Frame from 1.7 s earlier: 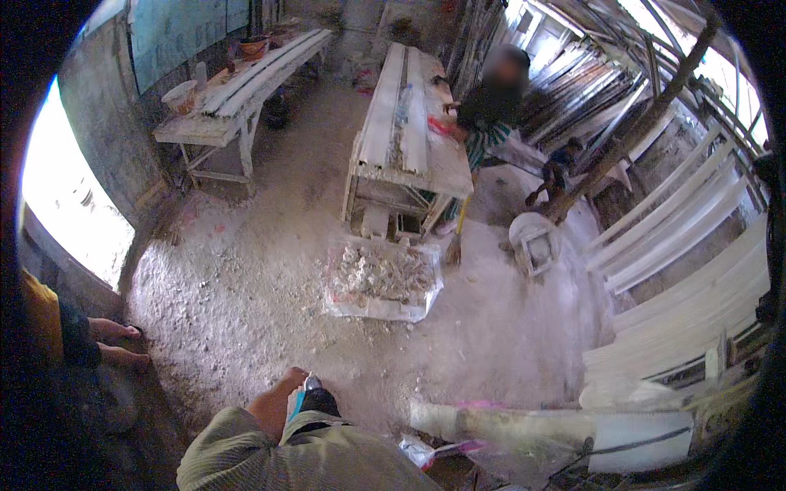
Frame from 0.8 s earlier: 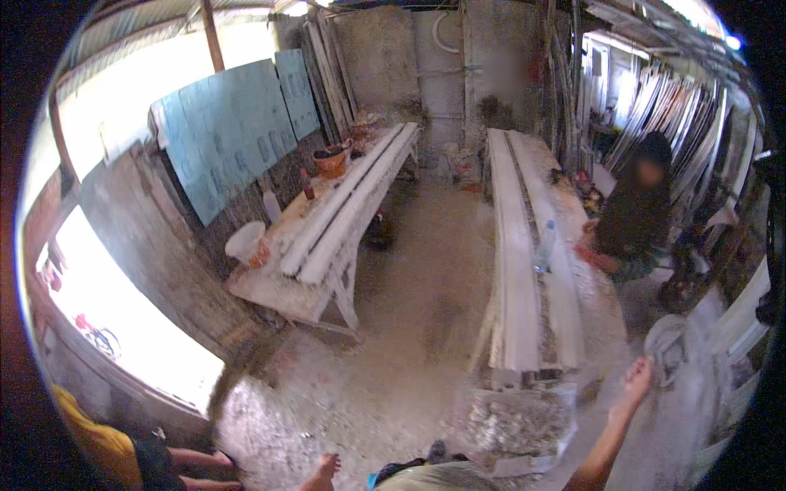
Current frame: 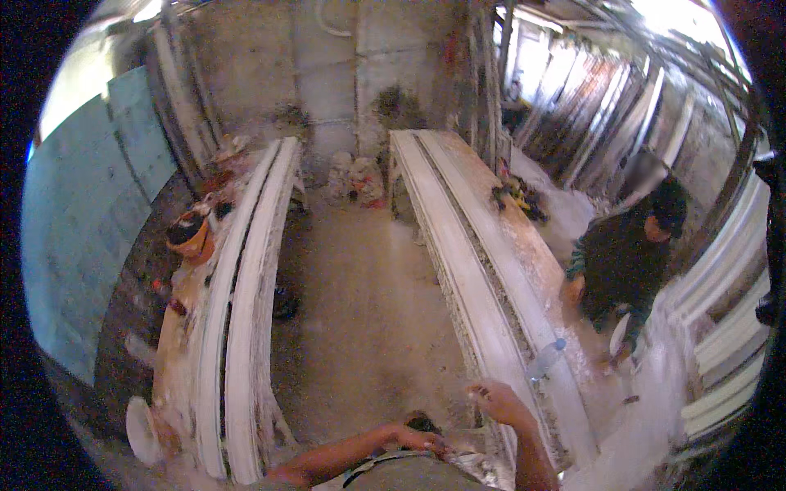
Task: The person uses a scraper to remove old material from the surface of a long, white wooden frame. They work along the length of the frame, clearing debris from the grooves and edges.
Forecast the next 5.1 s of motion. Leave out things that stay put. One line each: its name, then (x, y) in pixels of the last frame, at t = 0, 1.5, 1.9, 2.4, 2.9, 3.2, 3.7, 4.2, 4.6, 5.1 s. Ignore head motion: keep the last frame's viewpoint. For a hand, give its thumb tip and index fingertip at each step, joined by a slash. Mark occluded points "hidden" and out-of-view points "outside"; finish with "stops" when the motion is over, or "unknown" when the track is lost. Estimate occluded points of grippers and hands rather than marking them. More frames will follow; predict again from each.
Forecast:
metal hand scraper: hidden (205, 288) (205, 288) (205, 288) (205, 288) (205, 288) hidden hidden hidden outside
left hand: (444, 449)/(450, 449) (364, 190)/(370, 194) (307, 240)/(309, 242) (378, 289)/(381, 292) (353, 317)/(354, 319) (378, 327)/(379, 329) (383, 362)/(389, 368) (410, 442)/(412, 441) outside (508, 479)/(530, 473)
right hand: (471, 396)/(471, 390) (393, 183)/(394, 186) (358, 158)/(357, 160) (319, 203)/(313, 207) (273, 243)/(268, 249) (209, 276)/(203, 276) (204, 377)/(198, 378) (240, 431)/(233, 434) outside outside

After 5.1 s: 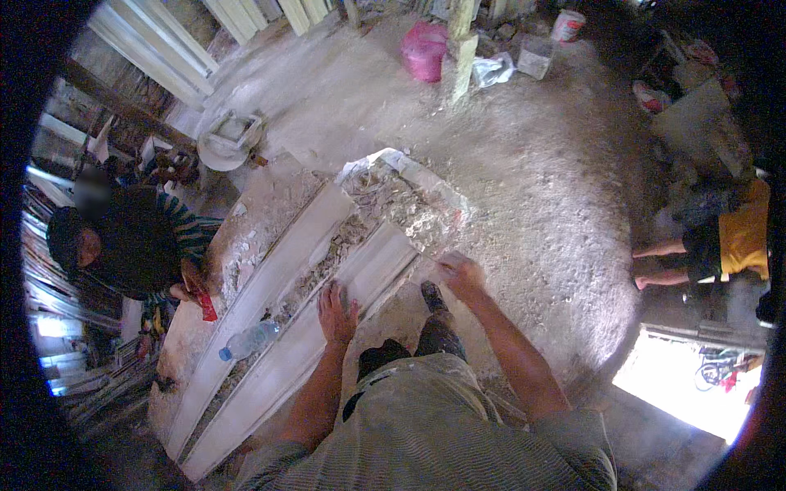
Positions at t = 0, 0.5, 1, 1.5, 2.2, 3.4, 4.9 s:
metal hand scraper: (432, 259) (402, 230) (419, 223) (385, 208) (358, 194) (434, 211) (433, 202)
clear plastic water bottle with blue cap: (250, 340) (250, 340) (250, 340) (250, 340) (250, 340) (277, 314) hidden
left hand: (354, 302)/(337, 285) (355, 312)/(337, 294) (360, 313)/(342, 296) (363, 309)/(347, 293) (362, 307)/(346, 292) (279, 311)/(263, 309) (338, 340)/(309, 343)
right hand: (438, 261)/(439, 256) (415, 229)/(417, 228) (432, 223)/(434, 219) (389, 211)/(391, 208) (361, 195)/(369, 192) (443, 235)/(448, 221) (432, 226)/(435, 209)

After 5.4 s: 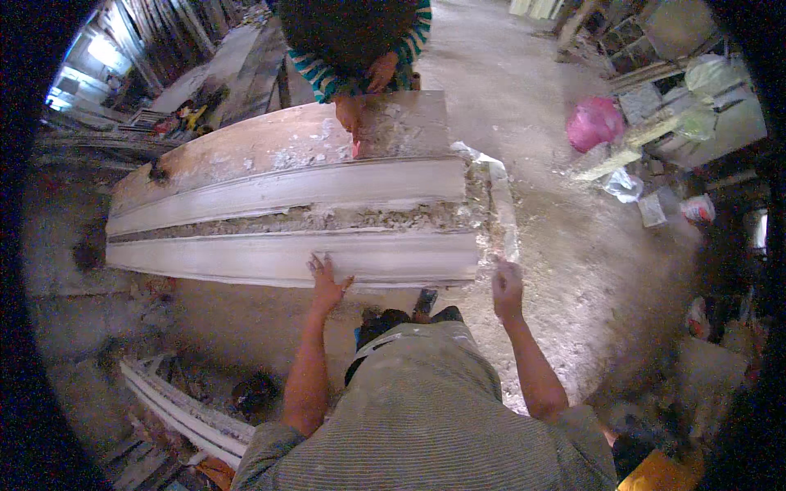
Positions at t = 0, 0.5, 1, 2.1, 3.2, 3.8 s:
metal hand scraper: (501, 270) (447, 234) (415, 235) (392, 233) (227, 237) (256, 236)
left hand: (352, 279)/(324, 253) (332, 314)/(307, 300) (363, 397)/(354, 392) (347, 366)/(348, 365) (324, 378)/(328, 375) (297, 358)/(303, 358)
right hand: (496, 275)/(496, 262) (465, 245)/(461, 236) (436, 240)/(431, 234) (413, 237)/(405, 232) (236, 236)/(238, 232) (270, 243)/(260, 236)

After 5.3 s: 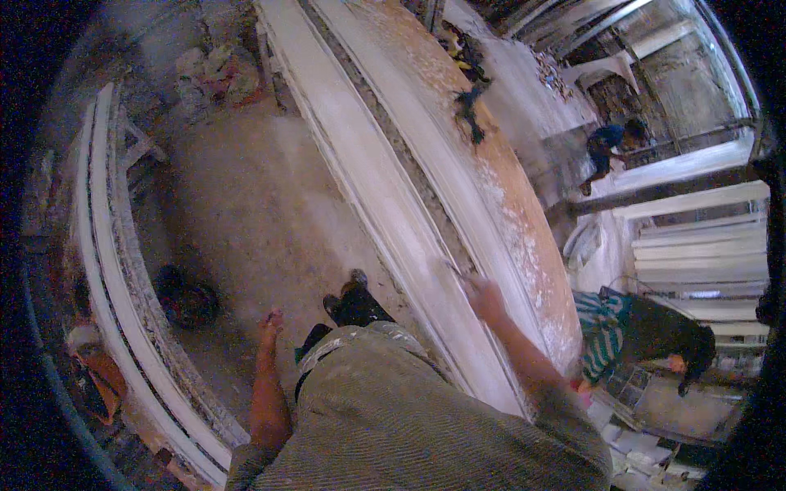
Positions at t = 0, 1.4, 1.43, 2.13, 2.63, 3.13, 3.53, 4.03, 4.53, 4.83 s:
metal hand scraper: (454, 270) (352, 118) (351, 116) (359, 122) (338, 85) (314, 39) (295, 13) (302, 24) (310, 34) (296, 18)
left hand: (278, 315)/(277, 308) (294, 139)/(292, 116) (293, 138)/(291, 116) (284, 118)/(283, 99) (261, 125)/(259, 112) (232, 119)/(232, 112) (221, 103)/(223, 102) (212, 67)/(214, 66) (240, 36)/(243, 37) (250, 15)/(253, 16)
right hand: (465, 285)/(464, 277) (357, 137)/(355, 127) (356, 137)/(355, 127) (359, 134)/(357, 123) (338, 93)/(339, 90) (313, 45)/(317, 46) (295, 22)/(299, 24) (303, 25)/(306, 25) (309, 36)/(307, 42) (295, 21)/(296, 27)

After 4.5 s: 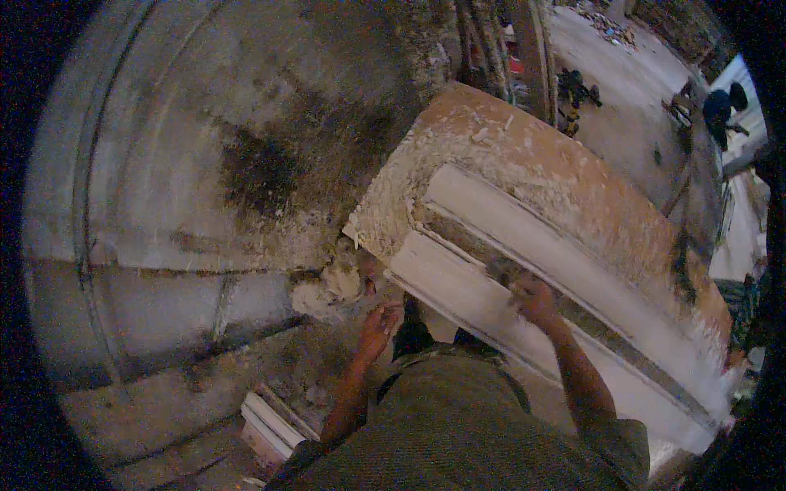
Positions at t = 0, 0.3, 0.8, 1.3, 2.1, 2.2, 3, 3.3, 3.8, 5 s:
metal hand scraper: (501, 277) (444, 241) (414, 226) (427, 226) (422, 226) (417, 226) (516, 289) (426, 229) (464, 261) (480, 278)
left hand: (396, 314)/(397, 306) (375, 271)/(375, 263) (351, 248)/(357, 240) (362, 249)/(368, 237) (398, 231)/(410, 219) (399, 232)/(411, 222) (491, 288)/(495, 280) (417, 239)/(426, 228) (442, 259)/(459, 253) (472, 278)/(465, 272)
right hand: (507, 287)/(507, 292) (452, 253)/(457, 255) (427, 235)/(430, 231) (436, 241)/(446, 238) (473, 339)/(492, 332) (482, 360)/(496, 356) (499, 381)/(506, 377) (497, 386)/(505, 382) (479, 377)/(489, 371) (452, 385)/(461, 379)

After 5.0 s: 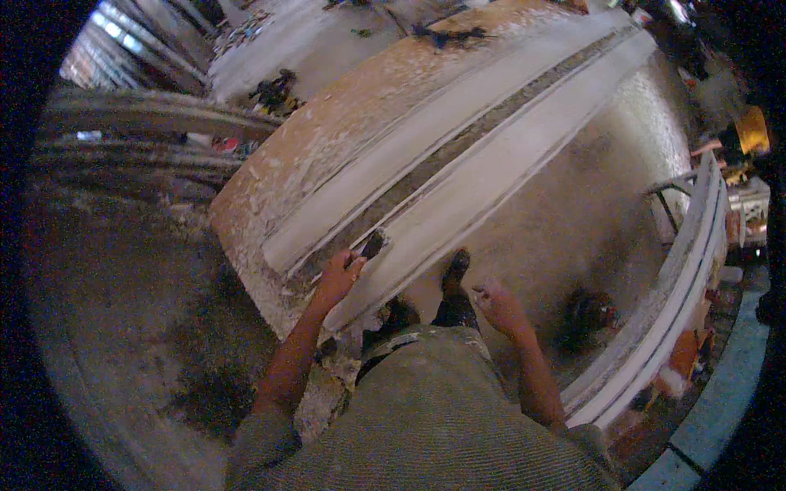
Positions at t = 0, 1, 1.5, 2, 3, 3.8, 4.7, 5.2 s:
metal hand scraper: (371, 247) (381, 214) (449, 177) (418, 200) (513, 121) (527, 115) (505, 117) (525, 101)
left hand: (367, 255)/(362, 259) (378, 236)/(371, 227) (435, 205)/(425, 191) (417, 221)/(412, 216) (501, 141)/(498, 130) (506, 130)/(507, 125) (506, 126)/(495, 129) (524, 111)/(513, 109)
right hand: (480, 301)/(477, 290) (538, 266)/(537, 259) (518, 265)/(517, 254) (540, 256)/(538, 249) (569, 214)/(564, 209) (569, 255)/(568, 250) (612, 216)/(611, 213) (603, 231)/(602, 228)

